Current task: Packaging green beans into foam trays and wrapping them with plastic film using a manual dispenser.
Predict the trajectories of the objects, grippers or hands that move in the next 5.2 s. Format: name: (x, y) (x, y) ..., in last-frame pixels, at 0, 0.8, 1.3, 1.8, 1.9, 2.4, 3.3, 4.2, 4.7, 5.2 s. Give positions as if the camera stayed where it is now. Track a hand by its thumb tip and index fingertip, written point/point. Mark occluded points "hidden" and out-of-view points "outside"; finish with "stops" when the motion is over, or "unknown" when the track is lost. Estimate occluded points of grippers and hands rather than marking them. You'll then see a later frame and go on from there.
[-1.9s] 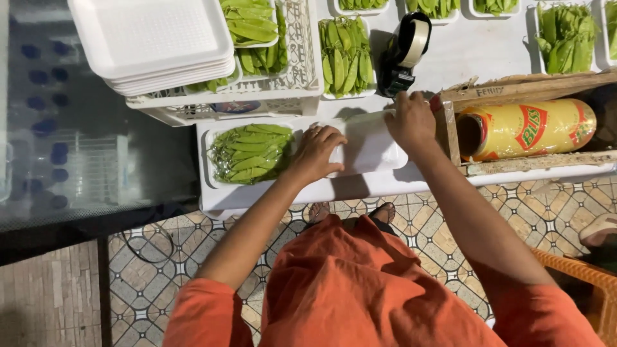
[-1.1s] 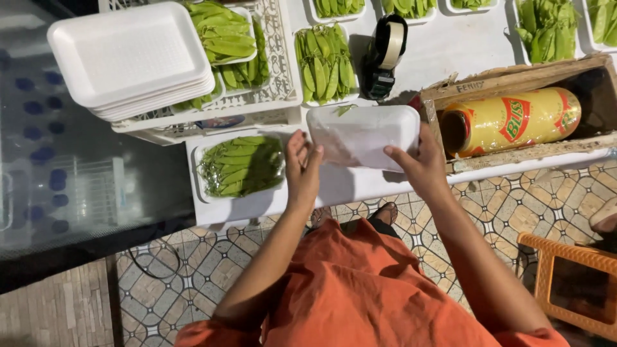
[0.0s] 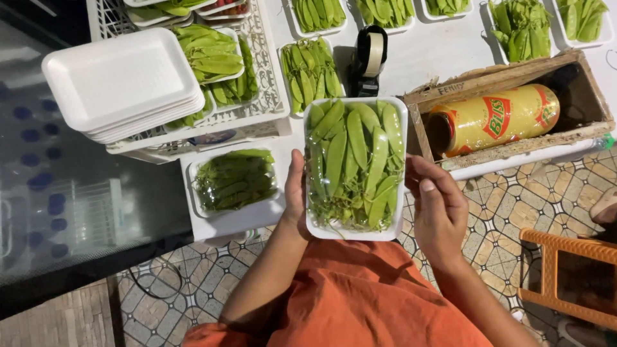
film-wrapped foam tray of green beans: (355, 168) (352, 163) (337, 154) (342, 163) (350, 169) (358, 204) (264, 198) (230, 172) (232, 172) (221, 171)
left hand: (296, 154)/(340, 146) (294, 158)/(333, 144) (281, 158)/(308, 133) (269, 160)/(303, 131) (266, 156)/(317, 134) (296, 193)/(306, 190) (225, 198)/(217, 202) (187, 173)/(183, 174) (184, 172)/(173, 172) (283, 139)/(283, 132)
right hand: (425, 184)/(417, 160) (415, 194)/(412, 166) (405, 189)/(383, 169) (413, 177)/(391, 166) (423, 171)/(400, 167) (435, 155)/(404, 152) (289, 178)/(298, 171) (260, 161)/(256, 165) (285, 159)/(282, 161) (338, 125)/(336, 127)

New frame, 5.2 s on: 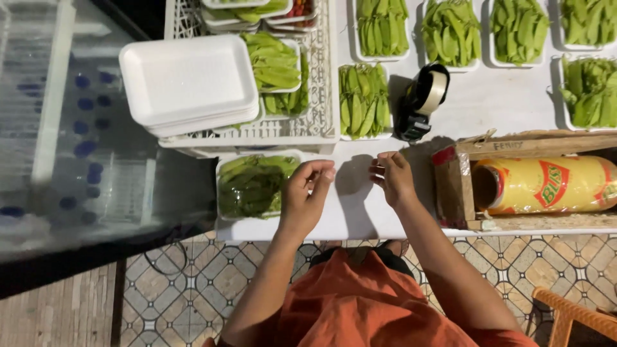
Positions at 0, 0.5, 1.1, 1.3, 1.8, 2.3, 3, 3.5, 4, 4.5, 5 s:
foam tray of green beans: hidden outside outside outside outside (478, 117) outside outside outside outside outside
black tape dispenser: (423, 101) (423, 101) (423, 101) (423, 101) (423, 101) (423, 101) (418, 96) (430, 88) (426, 97) stops
wooden film dispenser box: (536, 181) (536, 181) (536, 181) (536, 181) (536, 181) (536, 181) (536, 181) (536, 181) (497, 187) (515, 180) (550, 175)
left hand: (330, 171)/(331, 164) outside outside outside outside (420, 166)/(416, 138) (429, 109)/(400, 74) (450, 99)/(426, 70) (526, 154)/(533, 137) (532, 148)/(531, 131) (526, 146)/(528, 119)
right hand: (379, 157)/(377, 159) (311, 4)/(302, 12) outside outside (341, 7)/outside (527, 167)/(515, 135) outside outside outside outside outside

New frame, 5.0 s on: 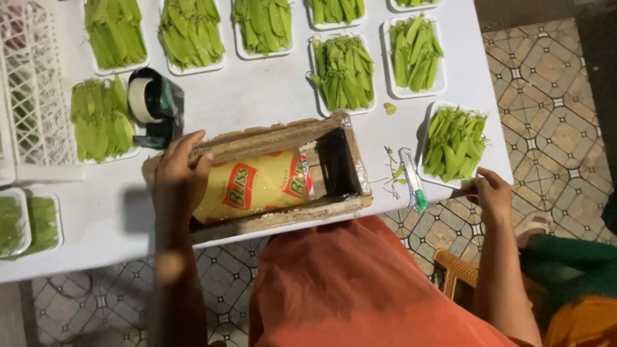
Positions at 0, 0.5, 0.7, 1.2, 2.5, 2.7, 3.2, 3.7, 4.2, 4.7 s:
yellow roll of plastic film: (249, 185) (251, 186) (250, 183) (253, 186) (248, 190) (249, 190) (245, 189) (228, 195) (222, 202) (236, 196)
left hand: (212, 158)/(204, 130) (195, 205)/(196, 196) (194, 196)/(199, 188) (262, 190)/(255, 167) (275, 162)/(270, 158) (274, 178)/(266, 157) (214, 187)/(207, 190) (185, 174)/(190, 170) (260, 195)/(250, 167) (273, 166)/(287, 163)
right hand: (479, 178)/(479, 168) (330, 173)/(329, 160) (306, 175)/(309, 158) (308, 157)/(307, 148) (278, 159)/(276, 152) (276, 157)/(273, 155) (278, 150)/(272, 150) (291, 153)/(284, 155) (272, 164)/(268, 158) (372, 120)/(379, 125)

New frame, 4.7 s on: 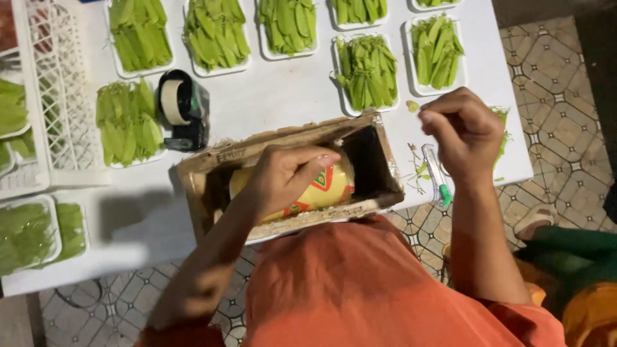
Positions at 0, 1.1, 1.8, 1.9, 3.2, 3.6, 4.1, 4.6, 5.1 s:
foam tray of green beans: (502, 133) (474, 138) (480, 152) (455, 170) (318, 233) (314, 237) (314, 227) (313, 232) (313, 238)
yellow roll of plastic film: (294, 189) (312, 180) (282, 191) (277, 192) (277, 239) (273, 241) (269, 246) (269, 264) (272, 268)
left hand: (327, 159)/(340, 156) (315, 165)/(323, 160) (310, 168)/(320, 160) (311, 170)/(320, 160) (331, 214)/(343, 216) (328, 210)/(341, 208) (338, 213)/(353, 205) (353, 230)/(364, 206) (353, 235)/(362, 209)
right hand: (418, 114)/(423, 118) (489, 175)/(491, 161) (489, 205)/(491, 178) (470, 221)/(472, 185) (357, 266)/(344, 219) (352, 266)/(339, 216) (350, 258)/(342, 212) (349, 267)/(343, 217) (349, 276)/(340, 226)

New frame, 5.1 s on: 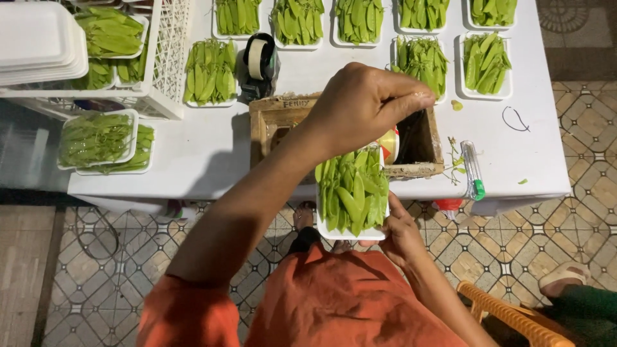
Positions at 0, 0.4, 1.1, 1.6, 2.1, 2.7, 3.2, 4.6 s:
foam tray of green beans: (352, 191) (353, 183) (356, 183) (356, 183) (357, 182) (362, 179) (367, 189) (355, 164)
yellow roll of plastic film: (345, 141) (344, 141) (340, 141) (341, 142) (346, 144) (347, 146) (330, 143) (342, 139)
left hand: (428, 101)/(436, 91) (430, 103)/(437, 95) (434, 108)/(439, 107) (443, 93)/(446, 102) (447, 89)/(439, 103) (450, 107)/(442, 119) (452, 143)/(440, 152) (381, 226)/(383, 223)
right hand: (380, 230)/(378, 186) (380, 218)/(376, 176) (384, 215)/(378, 170) (386, 216)/(378, 175) (389, 217)/(385, 176) (390, 211)/(382, 169) (393, 195)/(382, 162) (392, 190)/(378, 158)

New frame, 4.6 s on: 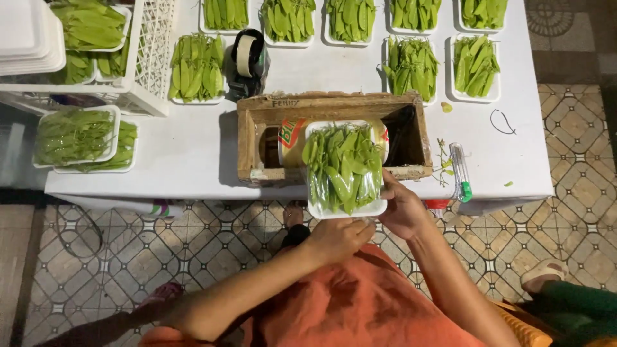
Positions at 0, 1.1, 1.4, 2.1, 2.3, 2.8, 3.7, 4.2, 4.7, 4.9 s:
left hand: (369, 232)/(371, 228) (364, 225)/(354, 234) (362, 232)/(350, 244) (334, 243)/(325, 245) (329, 233)/(322, 234) (319, 237)/(326, 243) (322, 229)/(320, 232) (313, 208)/(317, 204) (319, 172)/(301, 180) (326, 176)/(306, 174)
right hand: (381, 196)/(368, 162) (381, 185)/(362, 197) (380, 182)/(363, 181) (381, 187)/(366, 181) (379, 186)/(364, 178) (381, 187)/(366, 183) (380, 187)/(365, 179) (388, 193)/(370, 182) (384, 190)/(370, 176) (385, 210)/(367, 183)

